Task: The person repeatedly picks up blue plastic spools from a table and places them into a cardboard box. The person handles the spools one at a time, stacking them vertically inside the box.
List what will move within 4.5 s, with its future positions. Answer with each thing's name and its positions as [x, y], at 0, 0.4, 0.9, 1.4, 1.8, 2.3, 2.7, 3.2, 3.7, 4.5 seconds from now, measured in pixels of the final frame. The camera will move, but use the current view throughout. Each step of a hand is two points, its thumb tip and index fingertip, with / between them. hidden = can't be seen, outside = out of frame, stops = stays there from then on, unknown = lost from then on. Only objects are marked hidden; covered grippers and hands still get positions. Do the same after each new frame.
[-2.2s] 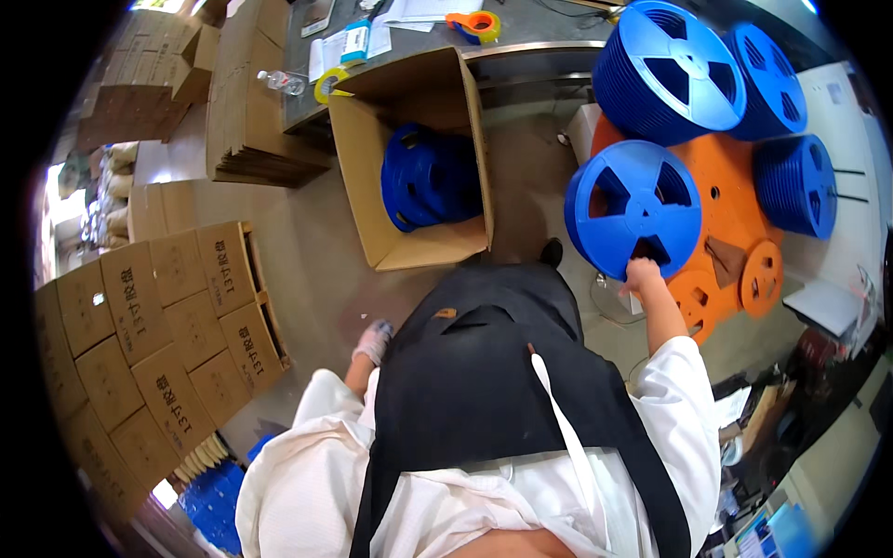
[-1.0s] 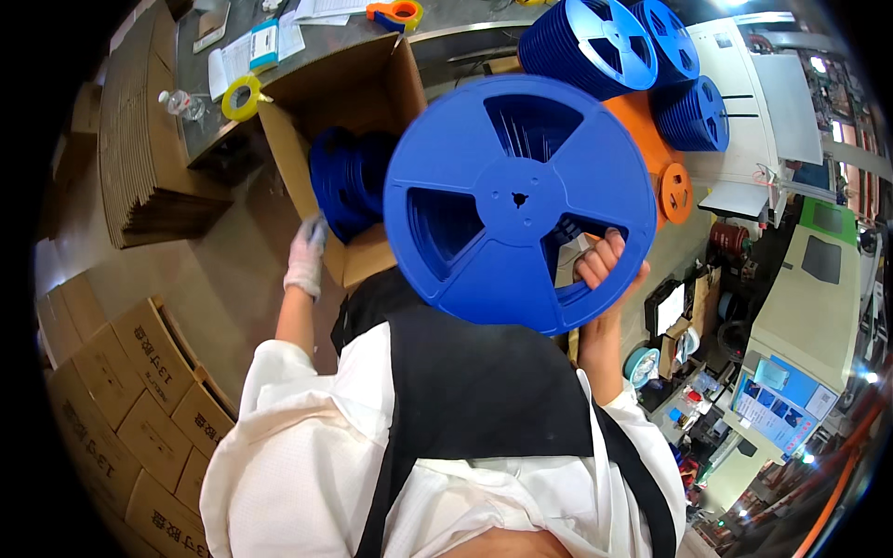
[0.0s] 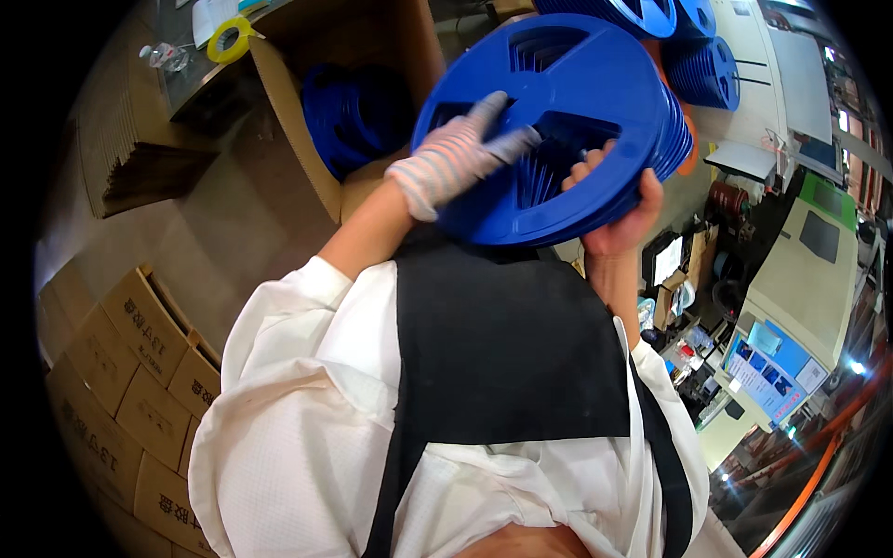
stack of blue plastic spools: [551, 128] [548, 118] [524, 119] [524, 108] [523, 120] [507, 137] [508, 134] [549, 118] [494, 105] [490, 140]
bunch of blue plastic spools: hidden [334, 71] [317, 85] [239, 110] [461, 121] [315, 103] [298, 109] [236, 117] [432, 114] [260, 124]
left hand: [515, 140]/[483, 94] [338, 94]/[387, 65] [294, 98]/[349, 64] [248, 118]/[286, 88] [462, 159]/[446, 101] [287, 141]/[351, 108] [271, 129]/[336, 94] [230, 144]/[262, 118] [440, 146]/[428, 94] [256, 149]/[301, 113]
right hand: [651, 174]/[611, 155] [634, 164]/[598, 145] [644, 171]/[615, 160] [657, 187]/[627, 178] [525, 142]/[497, 124] [585, 160]/[557, 154] [616, 185]/[590, 179] [674, 234]/[644, 223] [475, 135]/[455, 134] [581, 142]/[557, 140]

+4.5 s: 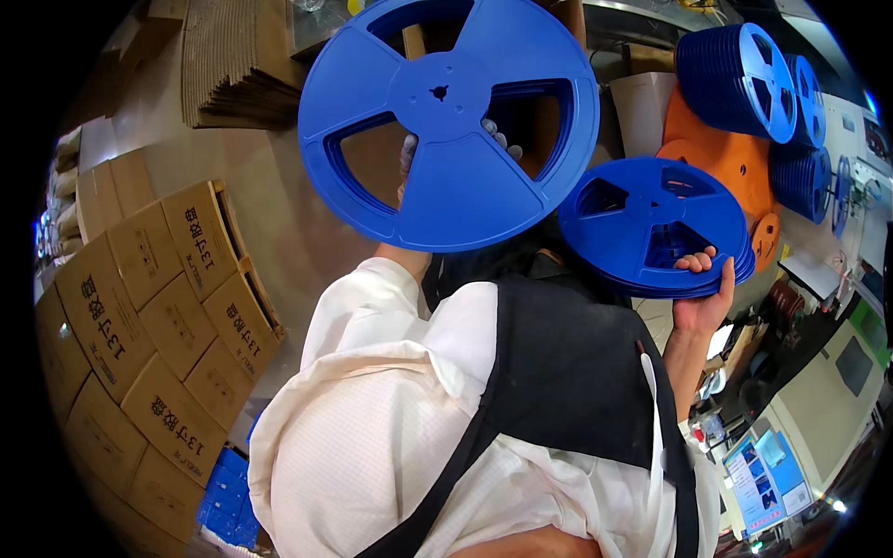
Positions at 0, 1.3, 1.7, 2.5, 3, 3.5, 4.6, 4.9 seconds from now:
stack of blue plastic spools: [656, 223] [626, 247] [669, 223] [713, 231] [706, 239] [724, 226] [686, 265] [699, 249]
bunch of blue plastic spools: [446, 112] [465, 111] [465, 111] hidden hidden hidden hidden hidden
bunch of blue plastic spools: hidden hidden hidden [591, 127] [565, 121] [462, 81] hidden hidden
left hand: [440, 140]/[488, 117] [469, 148]/[473, 156] [473, 109]/[476, 108] [571, 149]/[617, 146] [535, 120]/[590, 118] [488, 104]/[502, 83] unknown
right hand: [729, 259]/[711, 249] [680, 305]/[658, 296] [745, 337]/[721, 323] [739, 268]/[712, 253] [766, 317]/[743, 303] [776, 351]/[757, 337] [732, 290]/[717, 267] [745, 338]/[740, 305]

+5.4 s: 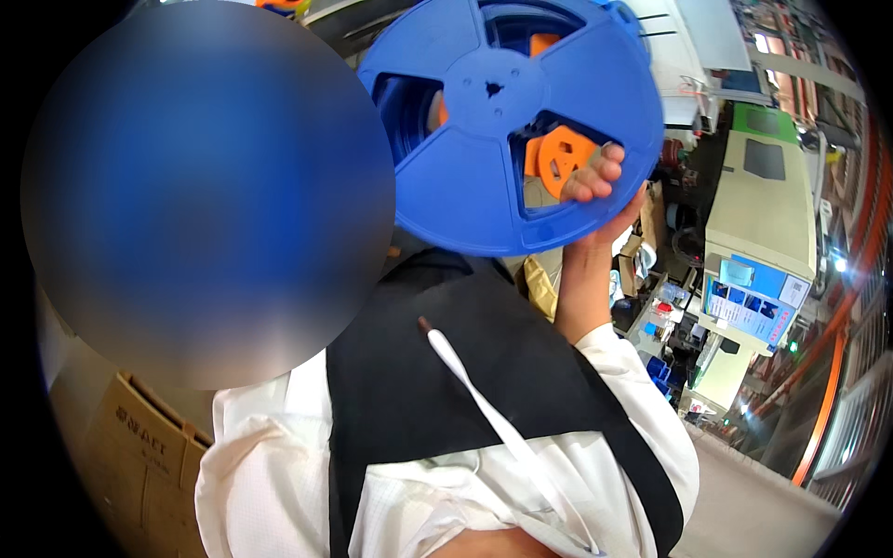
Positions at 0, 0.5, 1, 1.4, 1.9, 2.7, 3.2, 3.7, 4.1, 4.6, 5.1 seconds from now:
stack of blue plastic spools: [505, 112] [360, 112] [498, 104] [493, 175] [447, 226] [451, 253] [489, 194] [483, 129] [467, 139] [493, 156] [514, 146]
bunch of blue plastic spools: hidden hidden [259, 158] [225, 175] [256, 180] [291, 155] [267, 180] stops
right hand: [647, 184]/[615, 152] [359, 243]/[359, 190] [549, 130]/[512, 134] [536, 154]/[504, 162] [498, 221]/[477, 233] [495, 265]/[477, 276] [571, 230]/[536, 230] [605, 188]/[576, 182] [607, 185]/[574, 187] [620, 210]/[590, 210] [637, 198]/[599, 185]

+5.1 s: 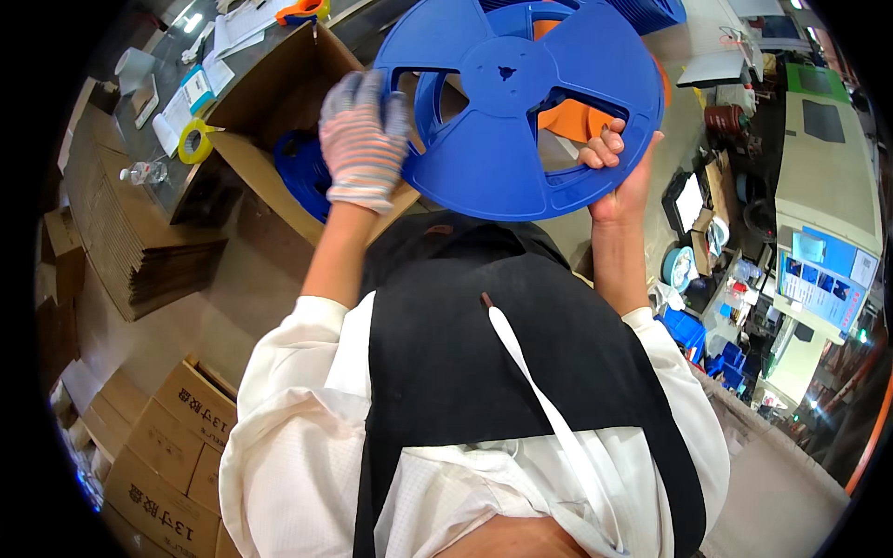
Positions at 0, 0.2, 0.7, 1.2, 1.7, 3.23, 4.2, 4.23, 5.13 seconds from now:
stack of blue plastic spools: [513, 95] [494, 89] [564, 100] [551, 89] [464, 57] [330, 287] [352, 250] [354, 245] [310, 150]
blue plastic spool: hidden hidden [301, 134] [259, 145] [246, 138] hidden hidden hidden hidden
left hand: [402, 98]/[377, 74] [467, 119]/[421, 71] [278, 168]/[343, 104] [247, 179]/[305, 103] [278, 131]/[282, 103] [336, 292]/[347, 280] [369, 253]/[369, 256] [367, 249]/[367, 252] [312, 158]/[299, 167]
right hand: [660, 133]/[612, 121] [605, 120]/[527, 109] [650, 129]/[604, 115] [681, 162]/[641, 139] [636, 91]/[575, 83] [334, 178]/[328, 168] [329, 201]/[331, 201] [335, 197]/[338, 197] [350, 194]/[341, 196]

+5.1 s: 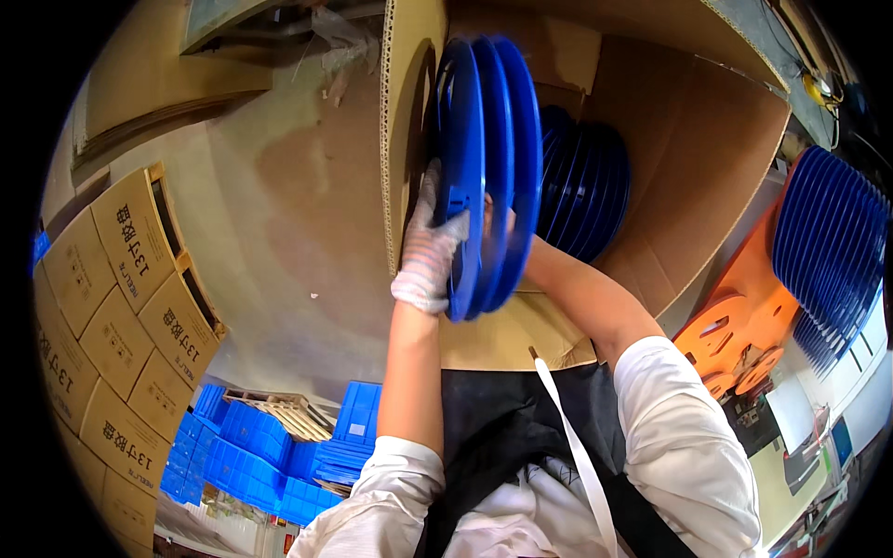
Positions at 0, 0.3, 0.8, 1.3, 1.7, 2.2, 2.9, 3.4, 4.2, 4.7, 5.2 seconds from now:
stack of blue plastic spools: [487, 174] [501, 165] [505, 157] [514, 181] [513, 189] [460, 258] hidden hidden hidden hidden hidden
stack of blue plastic spools: [832, 234] [832, 234] [832, 234] [832, 234] [832, 234] [832, 234] [832, 234] [835, 236] [816, 228] [777, 365] [665, 475]
left hand: [479, 207]/[444, 168] [476, 187]/[457, 162] [474, 191]/[456, 165] [470, 223]/[461, 192] [505, 218]/[485, 185] [480, 304]/[459, 251] [480, 310]/[470, 282] [487, 329]/[485, 307] [547, 397]/[538, 364] [471, 401]/[466, 361] outside/[390, 555]
right hand: [465, 228]/[452, 213] [474, 239]/[459, 228] [525, 93]/[532, 94] [553, 212]/[547, 188] [614, 140]/[593, 135] [622, 124]/[626, 107] [542, 367]/[551, 331] [820, 311]/[836, 295] [785, 303]/[791, 281] [720, 477]/[742, 442] outside

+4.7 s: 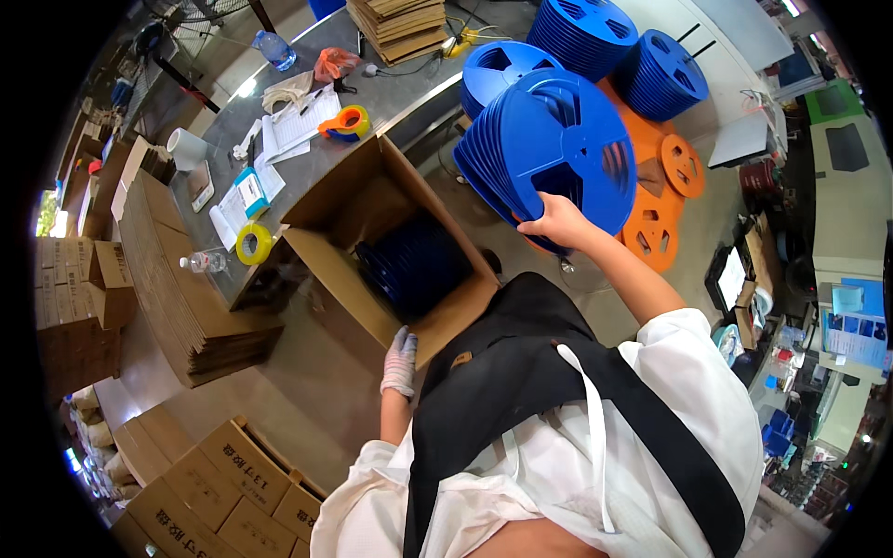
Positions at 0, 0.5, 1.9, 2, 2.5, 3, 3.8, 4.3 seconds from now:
stack of blue plastic spools: [551, 160] [490, 265] [506, 248] [508, 249] [515, 250] [504, 245] [498, 268] [511, 270]
bunch of blue plastic spools: hidden hidden [323, 332] [322, 338] [329, 340] [288, 363] [345, 356] [339, 363]
left hand: [413, 335]/[407, 326] [327, 319]/[317, 303] [327, 361]/[355, 315] [318, 365]/[346, 322] [326, 364]/[343, 328] [287, 378]/[292, 345] [344, 382]/[371, 334] [334, 389]/[361, 349]
right hand: [522, 228]/[526, 206] [623, 294]/[583, 301] [549, 286]/[520, 290] [554, 284]/[528, 289] [570, 289]/[551, 288] [594, 306]/[571, 303] [510, 321]/[492, 316] [548, 306]/[520, 317]

